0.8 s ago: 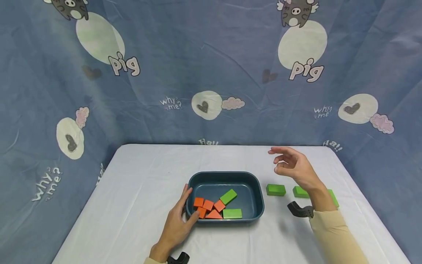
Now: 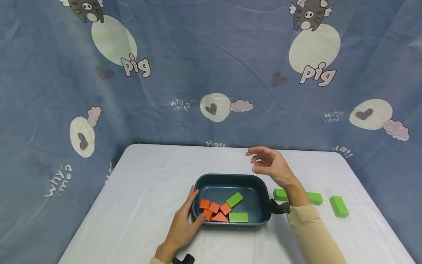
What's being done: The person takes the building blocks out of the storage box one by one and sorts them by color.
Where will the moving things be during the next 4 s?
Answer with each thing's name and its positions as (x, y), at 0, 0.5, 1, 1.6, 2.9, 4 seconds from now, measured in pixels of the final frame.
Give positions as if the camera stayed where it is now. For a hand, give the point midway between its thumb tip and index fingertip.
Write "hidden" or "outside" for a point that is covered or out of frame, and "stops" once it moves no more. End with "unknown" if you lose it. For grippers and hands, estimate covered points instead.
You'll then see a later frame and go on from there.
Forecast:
flat green rectangular block: (234, 199) (234, 199) (234, 199) (234, 199) (233, 201) (254, 185)
right hand: (244, 160) (229, 169) (220, 184) (221, 197) (227, 202) (245, 188)

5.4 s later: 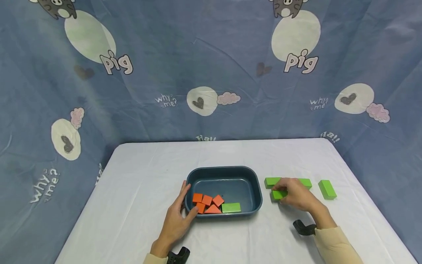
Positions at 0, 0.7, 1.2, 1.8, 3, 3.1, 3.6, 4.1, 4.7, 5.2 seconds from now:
right hand: (270, 196) (270, 201) (270, 200) (271, 176) (220, 166) (215, 168) (209, 186) (209, 197) (215, 199) (214, 202)

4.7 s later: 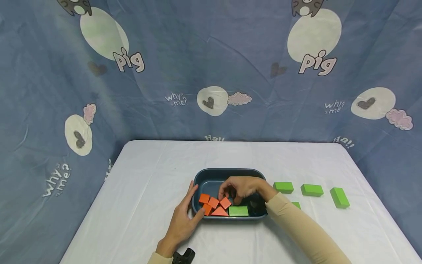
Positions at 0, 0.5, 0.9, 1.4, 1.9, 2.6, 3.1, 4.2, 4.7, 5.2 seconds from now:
orange cube block: (225, 203) (226, 204) (225, 202) (225, 191) (248, 182) (278, 196) (288, 215) (287, 226) (282, 229) (282, 229)
right hand: (222, 202) (222, 204) (220, 203) (220, 193) (238, 184) (267, 196) (276, 214) (275, 225) (280, 217) (279, 197)

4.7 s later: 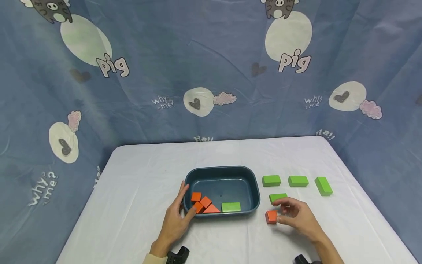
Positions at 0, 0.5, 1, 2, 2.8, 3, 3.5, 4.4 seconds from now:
thick green rectangular block: (231, 208) (231, 208) (231, 208) (231, 208) (231, 208) (231, 208) (230, 206) (227, 200)
right hand: (267, 209) (266, 190) (247, 179) (209, 181) (211, 202) (214, 205) (218, 206) (221, 201)

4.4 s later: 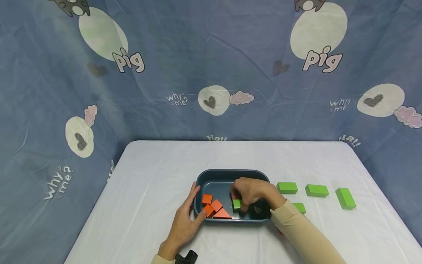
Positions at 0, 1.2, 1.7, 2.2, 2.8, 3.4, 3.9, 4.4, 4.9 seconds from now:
thick green rectangular block: (239, 205) (243, 187) (274, 185) (305, 189) (326, 199) (324, 206) (322, 209) stops
right hand: (233, 205) (232, 190) (261, 188) (291, 190) (311, 200) (309, 205) (307, 208) (306, 208) (311, 190)

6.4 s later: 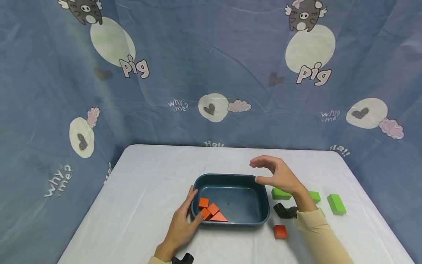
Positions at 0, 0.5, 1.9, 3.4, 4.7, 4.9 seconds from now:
right hand: (246, 171) (231, 169) (207, 188) (209, 208) stops

